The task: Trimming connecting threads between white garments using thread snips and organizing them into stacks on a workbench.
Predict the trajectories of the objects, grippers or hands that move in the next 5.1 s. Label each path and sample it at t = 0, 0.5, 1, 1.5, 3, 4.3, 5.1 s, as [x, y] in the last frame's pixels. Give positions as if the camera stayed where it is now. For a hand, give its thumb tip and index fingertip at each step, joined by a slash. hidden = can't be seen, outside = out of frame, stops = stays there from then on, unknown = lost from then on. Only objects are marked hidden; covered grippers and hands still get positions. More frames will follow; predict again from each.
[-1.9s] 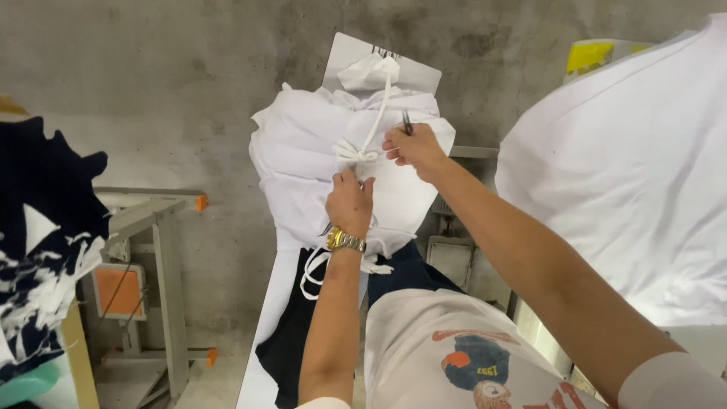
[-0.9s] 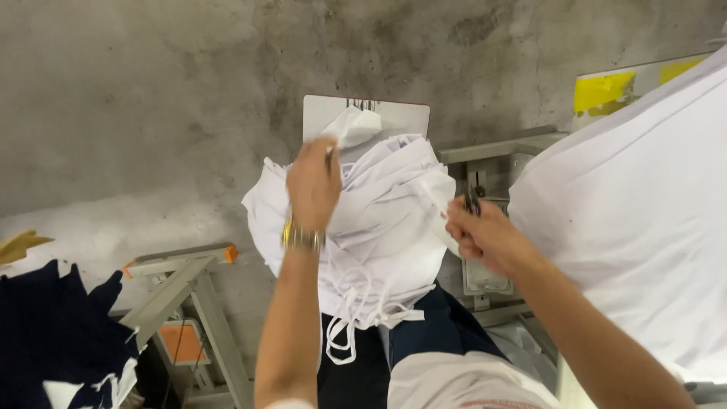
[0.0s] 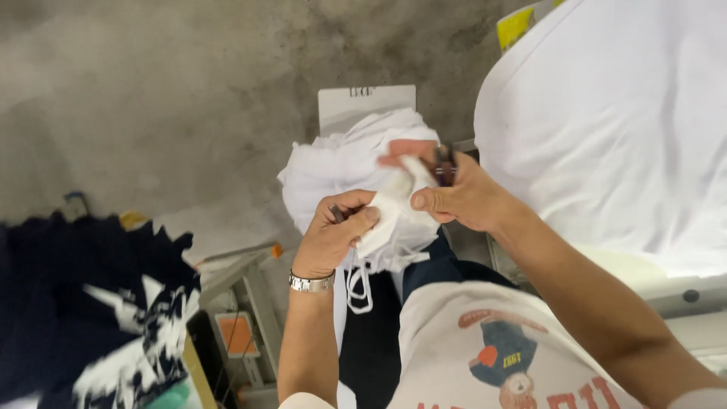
dark thread snips: [444, 166] [422, 265] [447, 253] [431, 278] [442, 264] [439, 238] [430, 260]
metal tweezers: [340, 216] [357, 358] [385, 361] hidden [385, 302] [389, 319] [402, 347]
knotted white strip with fabric scraps: [389, 210] [376, 307] [401, 296] [400, 294] [413, 290] [402, 282] [415, 293]
left hand: [374, 206]/[380, 205] [336, 303]/[345, 297] [368, 313]/[370, 306] [399, 306]/[392, 291] [397, 286]/[400, 283] [344, 282]/[338, 264] [392, 306]/[398, 283]
right hand: [409, 203]/[391, 152] [407, 303]/[399, 288] [425, 281]/[423, 264] [417, 290]/[420, 287] [426, 290]/[434, 285] [431, 263]/[427, 263] [420, 286]/[420, 282]

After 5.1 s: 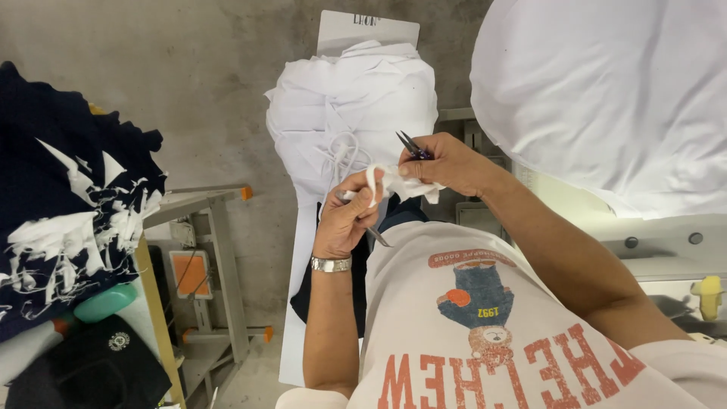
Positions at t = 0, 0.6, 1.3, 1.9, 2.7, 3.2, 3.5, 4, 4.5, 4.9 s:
dark thread snips: [415, 149] [402, 168] [403, 168] [408, 152] [472, 176] [483, 148] [479, 156] [618, 84] [535, 79] [541, 63]
metal tweezers: [373, 233] [378, 197] [381, 231] [351, 219] [296, 200] [270, 190] [268, 191] hidden hidden hidden
knotted white strip with fabric scraps: [394, 182] [401, 197] [387, 186] [362, 186] [390, 183] [340, 173] [334, 169] [392, 140] [432, 106] [422, 114]
long white fabric strip: [342, 161] [342, 161] [342, 161] [342, 161] [342, 161] [342, 161] [342, 161] [342, 161] [342, 161] [332, 192]
left hand: [370, 190]/[379, 172] [397, 190]/[390, 189] [383, 178]/[386, 182] [321, 174]/[327, 177] [336, 175]/[336, 165] [214, 170]/[221, 180] [219, 167]/[223, 170] [273, 139]/[268, 151] [350, 159]/[347, 163] [364, 189]/[362, 185]
right hand: [400, 174]/[401, 171] [390, 187]/[394, 188] [392, 182]/[389, 180] [398, 163]/[397, 172] [457, 182]/[445, 181] [472, 171]/[458, 168] [475, 167]/[473, 174] [557, 126]/[560, 129] [512, 82]/[507, 98] [523, 71]/[508, 82]

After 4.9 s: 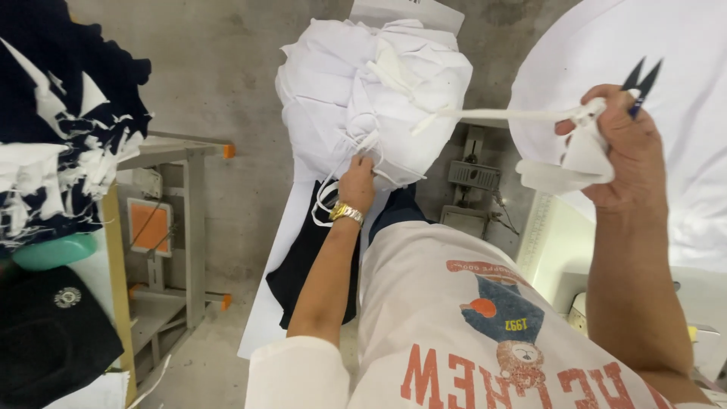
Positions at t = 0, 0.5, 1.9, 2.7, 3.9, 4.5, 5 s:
dark thread snips: [636, 91] [619, 104] [671, 69] [525, 22] [405, 100] [419, 135] [437, 189]
metal tweezers: hidden [299, 258] hidden hidden [358, 156] [390, 204] [365, 249]
knotted white strip with fabric scraps: [483, 114] [505, 107] [475, 70] [446, 87] [378, 105] [374, 149] [382, 190]
long white fabric strip: [344, 173] [324, 232] [281, 365] [261, 283] [351, 39] hidden hidden
left hand: [370, 174]/[370, 170] [293, 215]/[308, 219] outside [349, 176]/[344, 192] [386, 138]/[385, 133] [373, 144]/[367, 158] [366, 180]/[365, 192]
right hand: [614, 95]/[589, 102] [580, 127]/[558, 118] [613, 89]/[573, 80] [504, 26]/[489, 50] [381, 119]/[383, 120] [393, 159]/[390, 153] [415, 204]/[394, 210]

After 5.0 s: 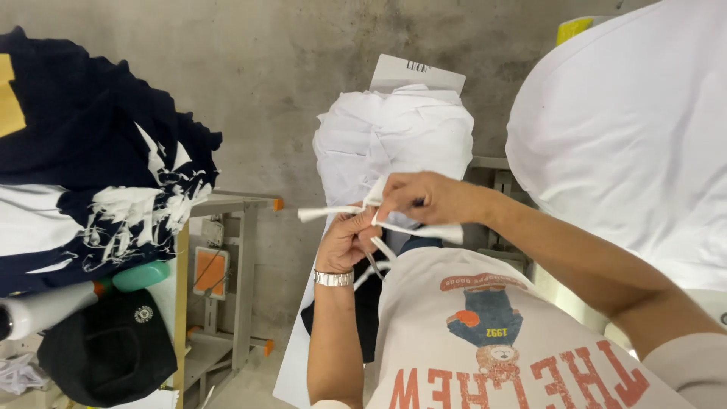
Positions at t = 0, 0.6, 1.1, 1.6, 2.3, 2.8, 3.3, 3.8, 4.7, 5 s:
dark thread snips: [418, 202] [428, 177] [426, 184] [447, 172] [436, 174] [427, 177] [414, 190] [421, 187] [424, 184] [415, 186]
metal tweezers: [373, 265] [397, 242] [404, 229] [407, 216] [393, 232] [400, 238] [400, 241] [400, 243] [396, 245] [386, 202]
knotted white strip with fabric scraps: [381, 210] [396, 195] [386, 181] [387, 171] [401, 189] [403, 194] [401, 198] [406, 196] [405, 191] [424, 178]
long white fabric strip: [366, 273] [329, 291] [330, 287] [339, 283] [330, 306] [331, 304] [333, 300] [329, 300] [328, 305] [347, 281]
left hand: [371, 206]/[371, 216] [358, 190]/[371, 190] [356, 181]/[370, 182] [391, 168]/[398, 176] [397, 187]/[399, 192] [396, 182]/[382, 199] [394, 178]/[381, 194] [398, 183]/[397, 186] [402, 192]/[402, 186] [401, 193]/[389, 177]
right hand: [402, 216]/[384, 220] [408, 177]/[396, 186] [401, 182]/[399, 200] [414, 183]/[408, 183] [404, 182]/[412, 190] [404, 193]/[405, 190] [401, 207]/[404, 199] [405, 196]/[414, 199] [410, 190]/[405, 180] [411, 192]/[407, 174]

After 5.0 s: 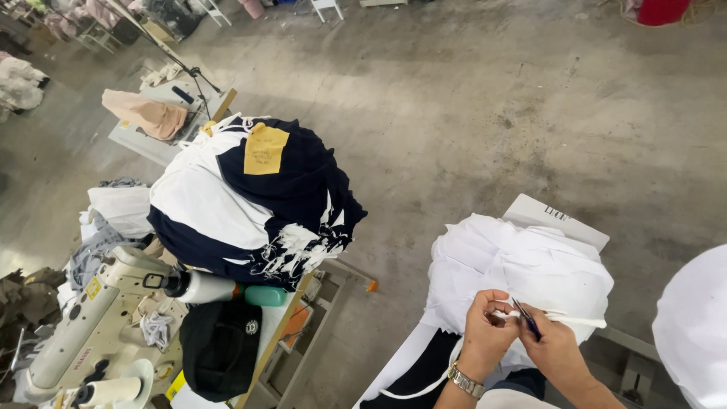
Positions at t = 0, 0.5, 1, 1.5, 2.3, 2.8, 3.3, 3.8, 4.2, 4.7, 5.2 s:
dark thread snips: [528, 319] [528, 327] [544, 321] [553, 338] [540, 286] [534, 296] [545, 296] [555, 296] [549, 303] [538, 311] [534, 308]
metal tweezers: [498, 320] [504, 332] [493, 327] hidden hidden hidden [499, 298] [501, 306] [503, 312] [503, 314] [510, 317]
knotted white strip with fabric scraps: [543, 315] [541, 320] [524, 331] [531, 348] [524, 298] [516, 305] [521, 297] [526, 301] [530, 307] [536, 293] [526, 314]
long white fabric strip: [432, 383] [437, 379] [423, 390] [431, 396] [420, 361] [413, 363] [411, 371] [408, 370] [415, 366] [420, 366] [420, 362]
left hand: [516, 317]/[507, 298] [516, 331]/[512, 320] [512, 322]/[517, 318] [513, 342]/[518, 337] [511, 293]/[513, 289] [505, 297]/[507, 303] [522, 303]/[515, 288] [518, 303]/[518, 294] [526, 315]/[520, 302] [514, 317]/[519, 311] [512, 318]/[518, 309]
right hand: [522, 324]/[522, 305] [524, 337]/[530, 337] [523, 334]/[522, 328] [524, 337]/[531, 346] [527, 288]/[521, 289] [518, 296]/[523, 304] [529, 293]/[529, 292] [528, 297]/[529, 297] [520, 310]/[528, 309] [534, 323]/[530, 311] [532, 321]/[525, 320]

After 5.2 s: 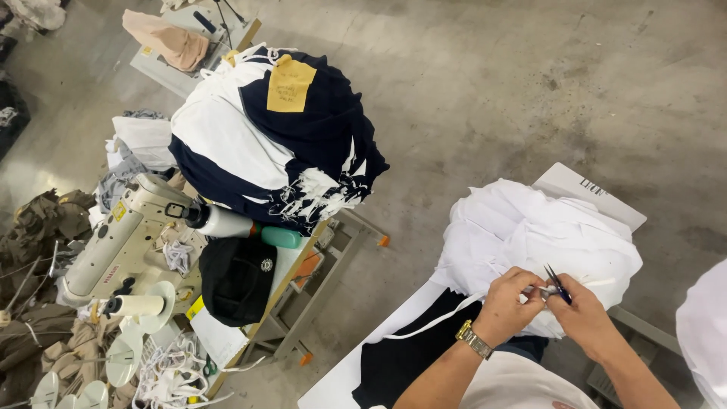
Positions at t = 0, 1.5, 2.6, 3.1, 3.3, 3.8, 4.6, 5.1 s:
dark thread snips: [559, 286] [558, 284] [586, 271] [584, 271] [590, 275] [586, 279] [689, 262] [675, 255]
knotted white strip with fabric scraps: [550, 291] [539, 300] [551, 283] [553, 285] [552, 281] [550, 280] [623, 279] [599, 279]
long white fabric strip: [429, 324] [538, 288] [536, 271] [535, 273] [536, 270] [514, 264] [567, 310] [566, 311]
left hand: [534, 293]/[543, 285] [539, 293]/[536, 294] [534, 274]/[533, 274] [538, 277]/[537, 282] [537, 281]/[537, 277] [516, 261]/[519, 265] [553, 322]/[532, 341] [522, 281]/[521, 311]
right hand: [554, 299]/[546, 297] [555, 295]/[553, 297] [563, 290]/[557, 282] [565, 289]/[558, 282] [560, 285]/[560, 278] [560, 274]/[557, 279] [636, 256]/[640, 247] [627, 253]/[641, 257]

